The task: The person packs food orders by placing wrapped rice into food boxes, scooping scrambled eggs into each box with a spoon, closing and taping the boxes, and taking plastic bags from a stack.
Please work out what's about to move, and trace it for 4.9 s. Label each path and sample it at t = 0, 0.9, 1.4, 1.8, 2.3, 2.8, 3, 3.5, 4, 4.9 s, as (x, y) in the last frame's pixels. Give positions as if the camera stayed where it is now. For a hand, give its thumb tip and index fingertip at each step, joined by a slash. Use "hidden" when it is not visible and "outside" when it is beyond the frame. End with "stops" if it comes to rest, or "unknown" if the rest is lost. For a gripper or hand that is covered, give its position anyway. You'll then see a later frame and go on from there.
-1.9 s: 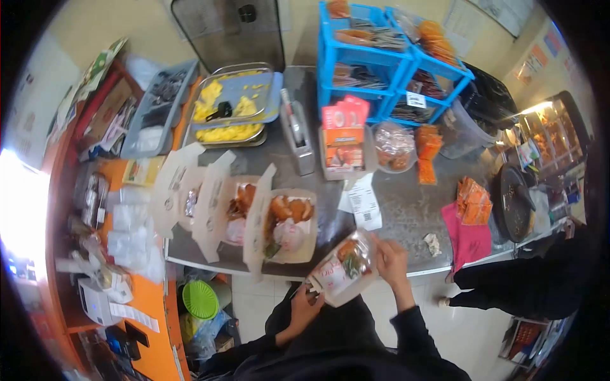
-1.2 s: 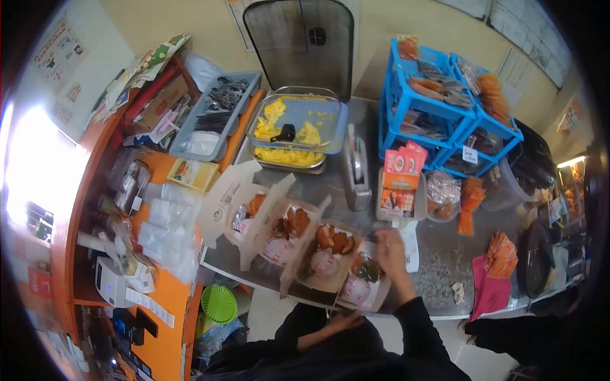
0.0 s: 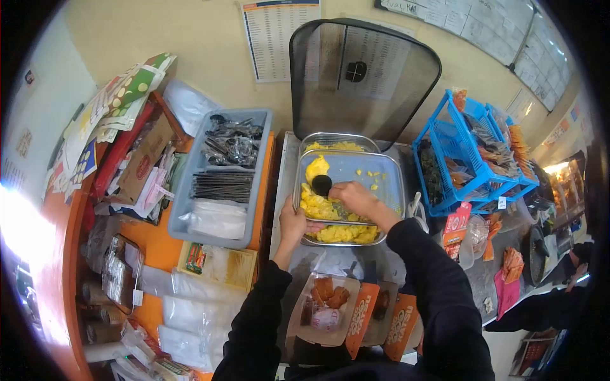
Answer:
black plastic scoop: (323, 186) (321, 168) (319, 169) (316, 164) (318, 167) (321, 182) (339, 202) (342, 206) (350, 193) (356, 192)
left hand: (302, 208)/(299, 192) (304, 210)/(297, 193) (305, 210)/(296, 196) (303, 212)/(293, 195) (301, 210)/(291, 194) (301, 203)/(299, 192) (299, 203)/(299, 192) (301, 198)/(296, 190) (302, 201)/(295, 194) (295, 214)/(286, 204)
right hand: (341, 199)/(332, 197) (344, 181)/(330, 175) (335, 180)/(328, 178) (335, 178)/(326, 175) (333, 180)/(323, 177) (340, 185)/(333, 184) (360, 205)/(351, 203) (356, 205)/(349, 207) (370, 190)/(363, 190) (378, 193)/(372, 190)

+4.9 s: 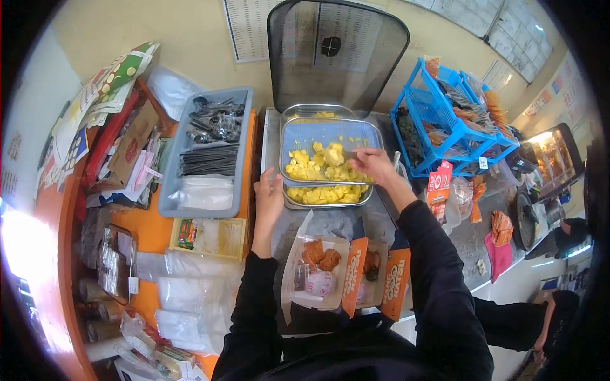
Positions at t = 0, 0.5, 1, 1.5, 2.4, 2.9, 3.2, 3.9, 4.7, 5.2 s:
black plastic scoop: (336, 154) (340, 157) (327, 248) (335, 232) (321, 169) (324, 158) (324, 144) (301, 148) (304, 156) (303, 158)
left hand: (279, 176)/(271, 169) (278, 185)/(272, 175) (273, 242)/(281, 234) (258, 218)/(266, 212) (287, 167)/(287, 159) stops
right hand: (358, 153)/(352, 152) (367, 156)/(358, 154) (339, 261)/(337, 260) (355, 219)/(346, 221) (337, 169)/(330, 169) (342, 152)/(335, 152) (343, 140)/(336, 140) (326, 160)/(313, 154) (319, 166)/(321, 166) (319, 169)/(316, 169)

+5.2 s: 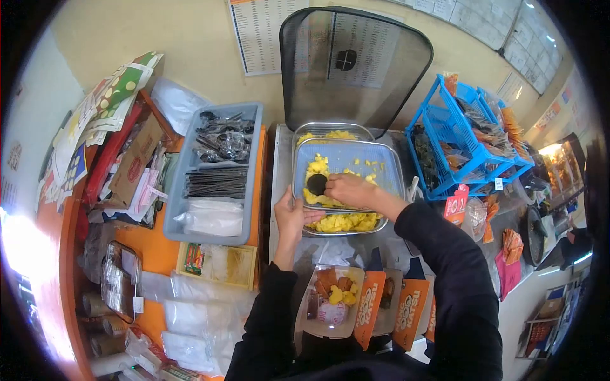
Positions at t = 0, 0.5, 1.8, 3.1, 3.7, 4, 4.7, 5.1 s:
black plastic scoop: (317, 184) (313, 186) (407, 223) (315, 154) (309, 188) (326, 163) (309, 192) (332, 175)
left hand: (300, 195)/(300, 184) (294, 196)/(293, 186) (274, 205)/(266, 196) (293, 193)/(295, 184) (291, 190)/(296, 181) (291, 192)/(295, 183) (287, 191)/(294, 184) (284, 196)/(276, 187)
right hand: (334, 196)/(332, 196) (334, 196)/(324, 189) (440, 219)/(430, 215) (334, 166)/(324, 155) (326, 182)/(315, 182) (340, 164)/(332, 162) (333, 182)/(323, 182) (359, 174)/(347, 170)

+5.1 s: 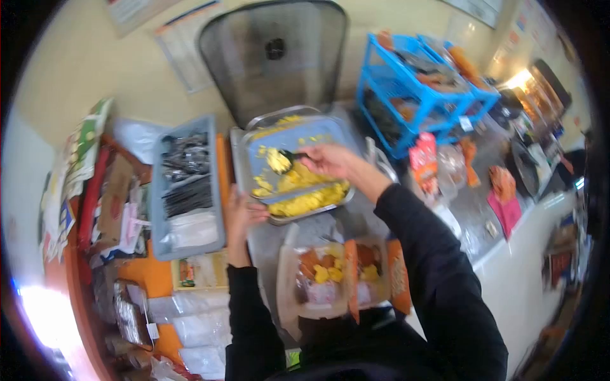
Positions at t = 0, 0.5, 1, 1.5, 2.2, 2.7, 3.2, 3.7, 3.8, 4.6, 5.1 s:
black plastic scoop: (282, 160) (442, 222) (417, 256) (403, 203) (276, 182) (269, 183) (286, 160) (412, 162) (447, 188) (449, 242) (463, 233)
left hand: (243, 193)/(238, 186) (221, 205)/(224, 204) (229, 209)/(230, 209) (239, 194)/(242, 193) (249, 189)/(253, 179) (245, 188)/(253, 179) (246, 193)/(235, 184) (282, 210)/(275, 190) (309, 235)/(304, 215) (455, 297)/(457, 284) (453, 323)/(456, 302)
right hand: (307, 152)/(297, 152) (475, 235)/(466, 227) (424, 288)/(425, 271) (437, 215)/(426, 206) (288, 186)/(277, 180) (289, 169)/(280, 170) (312, 154)/(303, 152) (460, 167)/(447, 161) (488, 200)/(478, 192) (462, 259)/(462, 249) (491, 247)/(485, 239)

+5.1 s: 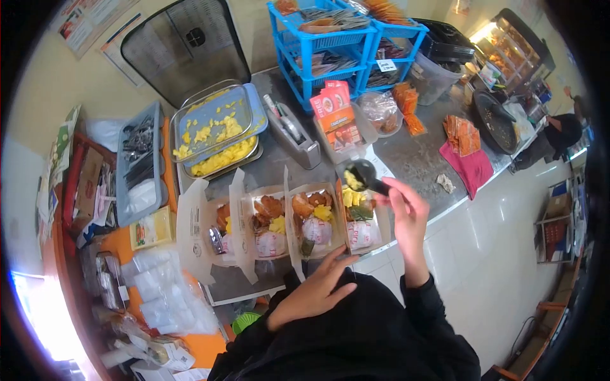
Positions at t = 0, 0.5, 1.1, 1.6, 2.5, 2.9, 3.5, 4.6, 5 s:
orange cardboard food box: (363, 219) (363, 219) (363, 219) (363, 219) (366, 222) (370, 226) stops
black plastic scoop: (361, 176) (321, 208) (228, 120) (227, 128) stops
left hand: (352, 286)/(356, 259) (365, 300)/(373, 269) (294, 304)/(306, 301) (310, 301)/(321, 294) (391, 234)/(367, 238) (370, 242)/(347, 250) (370, 244)/(358, 253) (385, 243)/(373, 228) (390, 242)/(387, 228)
right hand: (391, 190)/(383, 181) (343, 221)/(327, 213) (228, 111)/(224, 108) (255, 116)/(254, 111) (362, 204)/(356, 182) (375, 203)/(369, 187) (378, 199)/(377, 186) (396, 206)/(387, 205) (399, 211)/(395, 208)

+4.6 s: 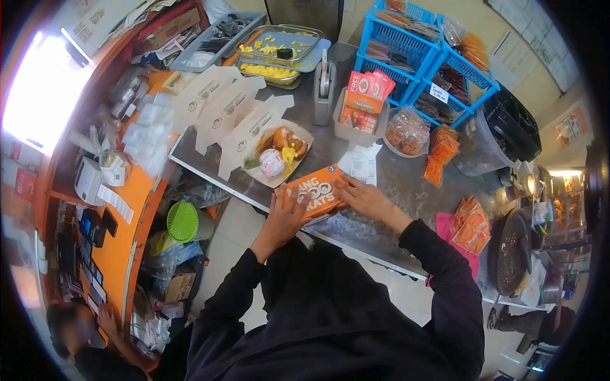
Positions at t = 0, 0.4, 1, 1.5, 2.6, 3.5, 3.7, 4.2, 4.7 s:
orange cardboard food box: (237, 122) (237, 122) (237, 122) (237, 122) (237, 122) (244, 129) (246, 130) (249, 125) (253, 130)
left hand: (309, 221)/(309, 195) (313, 225)/(319, 208) (274, 175)/(259, 170) (257, 163)/(245, 160) (273, 178)/(265, 153) (214, 128)/(210, 129) (241, 140)/(231, 139) (228, 127)/(222, 137) (234, 138)/(223, 141)
right hand: (346, 201)/(339, 191) (342, 204)/(341, 198) (278, 133)/(288, 116) (286, 140)/(296, 130) (302, 154)/(287, 144) (232, 91)/(249, 94) (254, 118)/(265, 106) (258, 109)/(274, 105) (270, 112)/(275, 108)

